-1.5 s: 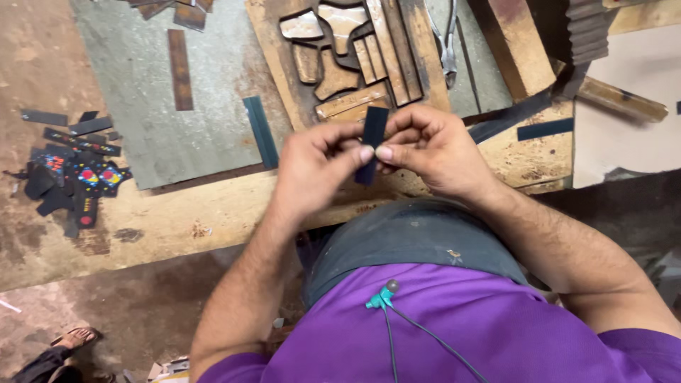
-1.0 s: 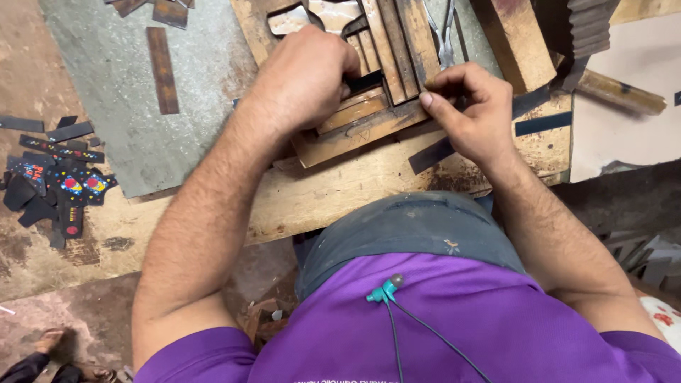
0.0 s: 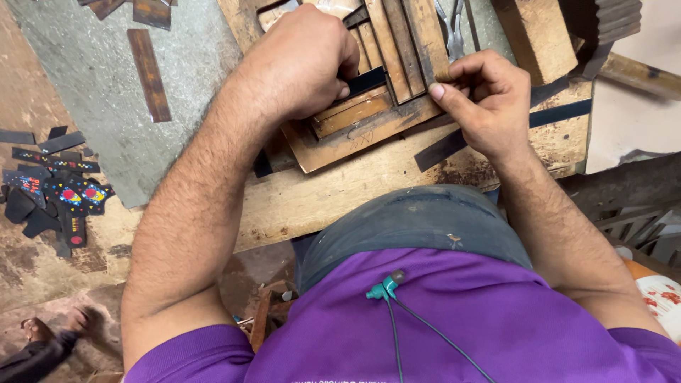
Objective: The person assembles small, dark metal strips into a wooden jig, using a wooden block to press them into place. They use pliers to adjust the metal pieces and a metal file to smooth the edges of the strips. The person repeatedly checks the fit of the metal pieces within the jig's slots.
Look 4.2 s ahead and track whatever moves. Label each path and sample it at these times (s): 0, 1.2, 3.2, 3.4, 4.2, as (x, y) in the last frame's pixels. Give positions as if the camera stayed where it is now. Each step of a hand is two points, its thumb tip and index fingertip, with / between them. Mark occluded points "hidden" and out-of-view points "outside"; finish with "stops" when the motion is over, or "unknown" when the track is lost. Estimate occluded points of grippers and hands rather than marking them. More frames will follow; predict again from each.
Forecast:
dark metal strip: (360, 83) (373, 85) (379, 81) (376, 81) (371, 83)
long wooden block: (535, 38) (535, 38) hidden hidden (580, 89)
left hand: (347, 90)/(349, 72) (360, 85)/(350, 83) (334, 85)/(348, 88) (331, 79)/(345, 92) (330, 87)/(339, 94)

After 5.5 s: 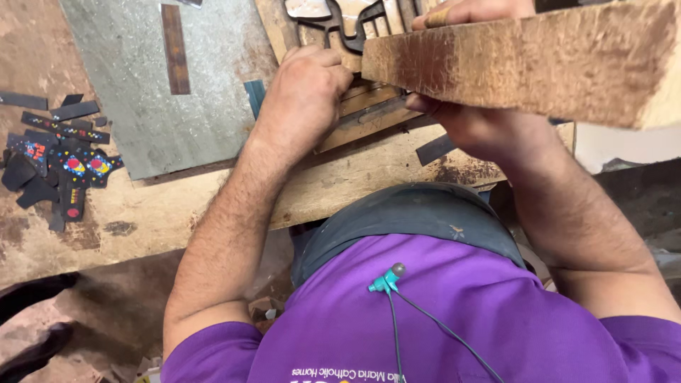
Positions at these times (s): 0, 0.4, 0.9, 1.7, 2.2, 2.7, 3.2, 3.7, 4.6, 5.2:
dark metal strip: (358, 79) (364, 64) stops
long wooden block: (521, 64) (517, 65) (507, 84) (548, 68) (541, 54) (529, 134) (546, 56) (570, 17) (489, 70) (548, 78)
left hand: (339, 81)/(346, 86) (310, 93)/(301, 92) (311, 96)/(301, 101) (314, 100)/(302, 102) (312, 97)/(302, 101) (310, 94)/(301, 97) (314, 102)/(295, 84) (343, 141)/(297, 73) (340, 141)/(305, 76) (341, 141)/(303, 77)
right hand: (401, 98)/(454, 26) (396, 108)/(450, 33) (382, 117)/(432, 27) (449, 93)/(519, 25) (416, 97)/(462, 28) (440, 133)/(485, 69) (532, 28)/outside (485, 55)/(513, 10) (440, 90)/(449, 19) (461, 90)/(454, 18)

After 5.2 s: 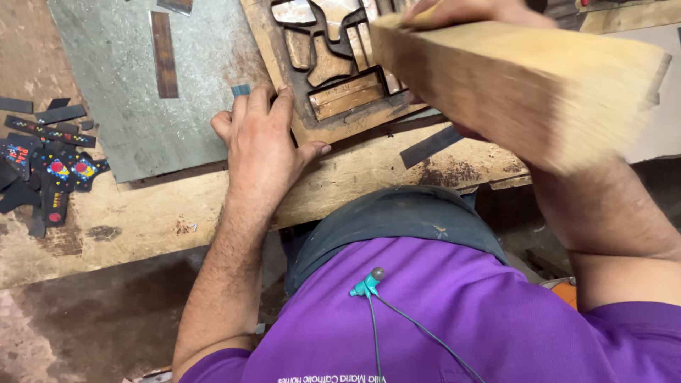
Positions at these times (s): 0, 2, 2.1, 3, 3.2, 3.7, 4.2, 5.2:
blue-green metal strip: (240, 91) (240, 91) (240, 91) (240, 91) (240, 91) (251, 120) (266, 126) (354, 102)
dark blue metal strip: (545, 116) (545, 116) (545, 116) (540, 130) (511, 134) (391, 159) (401, 169) (401, 169)
long wooden block: (516, 85) hidden (503, 64) (503, 64) (503, 64) (503, 64) (503, 64) (492, 80)
left hand: (326, 151)/(286, 90) (316, 154)/(273, 77) (311, 156)/(267, 80) (276, 127)/(261, 111) (315, 143)/(302, 132) (261, 137)/(233, 135) (263, 155)/(226, 111) (313, 101)/(332, 106)

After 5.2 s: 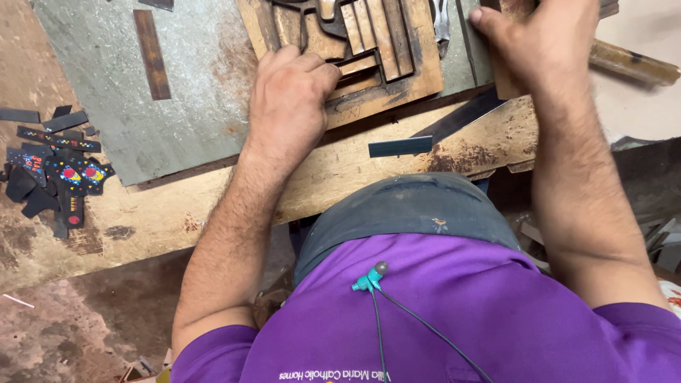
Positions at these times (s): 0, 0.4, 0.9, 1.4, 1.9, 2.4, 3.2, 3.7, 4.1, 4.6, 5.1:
blue-green metal strip: (353, 74) (357, 72) (357, 75) (341, 67) stops
dark blue metal strip: (400, 147) (400, 147) (400, 147) (400, 147) (400, 147) (400, 147) (400, 147) (421, 128) (424, 123) (388, 96) (332, 55)
long wooden block: (511, 48) (544, 24) (521, 67) (502, 65) (506, 94) (480, 45) (585, 6) (521, 52) (517, 65) (510, 83) (510, 83)
left hand: (312, 75)/(333, 80) (320, 87)/(332, 87) (328, 78)/(336, 81) (286, 74)/(276, 73) (305, 100)/(286, 104) (302, 99)/(285, 103) (295, 101)/(279, 103) (393, 139)/(393, 126) (395, 139)/(397, 122) (402, 136)/(400, 131) (320, 74)/(304, 76)
right hand: (484, 13)/outside (552, 55)/outside (417, 86)/(467, 20) (372, 102)/(398, 37) (369, 108)/(404, 25) (372, 90)/(386, 32) (497, 49)/outside (496, 15)/outside unknown

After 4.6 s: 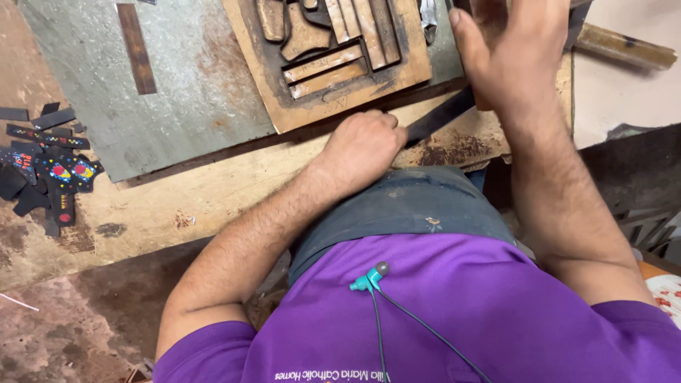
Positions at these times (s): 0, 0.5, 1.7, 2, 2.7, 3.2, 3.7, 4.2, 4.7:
dark blue metal strip: (368, 107) (310, 70) (340, 94) (341, 92) (345, 95) (348, 96) stops
left hand: (391, 146)/(389, 141) (305, 88)/(290, 90) (334, 98)/(340, 76) (333, 97)/(339, 80) (330, 94)/(339, 89) (321, 89)/(331, 95) (337, 100)/(338, 93) stops
right hand: (456, 18)/outside (399, 88)/(415, 67) (400, 92)/(412, 76) (399, 92)/(412, 77) (402, 90)/(415, 82) (403, 93)/(415, 85) stops

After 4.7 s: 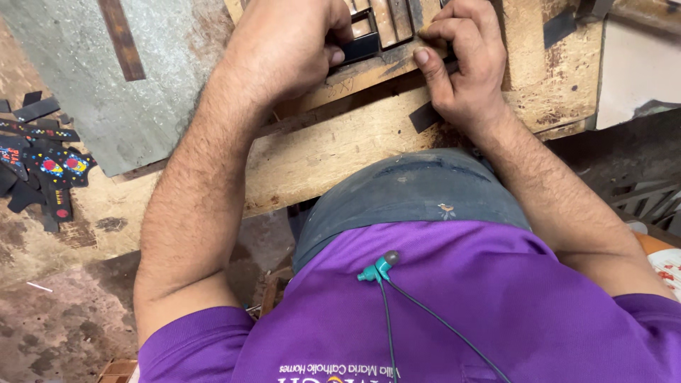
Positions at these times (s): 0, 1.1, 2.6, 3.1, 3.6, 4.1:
dark blue metal strip: (355, 49) (360, 48) (402, 93) (411, 40) (425, 33) (362, 50)
left hand: (341, 50)/(344, 38) (346, 51)/(348, 38) (402, 92)/(404, 75) (416, 40)/(400, 32) (441, 33)/(433, 23) (371, 43)/(376, 49)
right hand: (420, 44)/(435, 34) (424, 45)/(437, 34) (444, 75)/(459, 24) (447, 91)/(450, 55) (455, 73)/(450, 77) outside

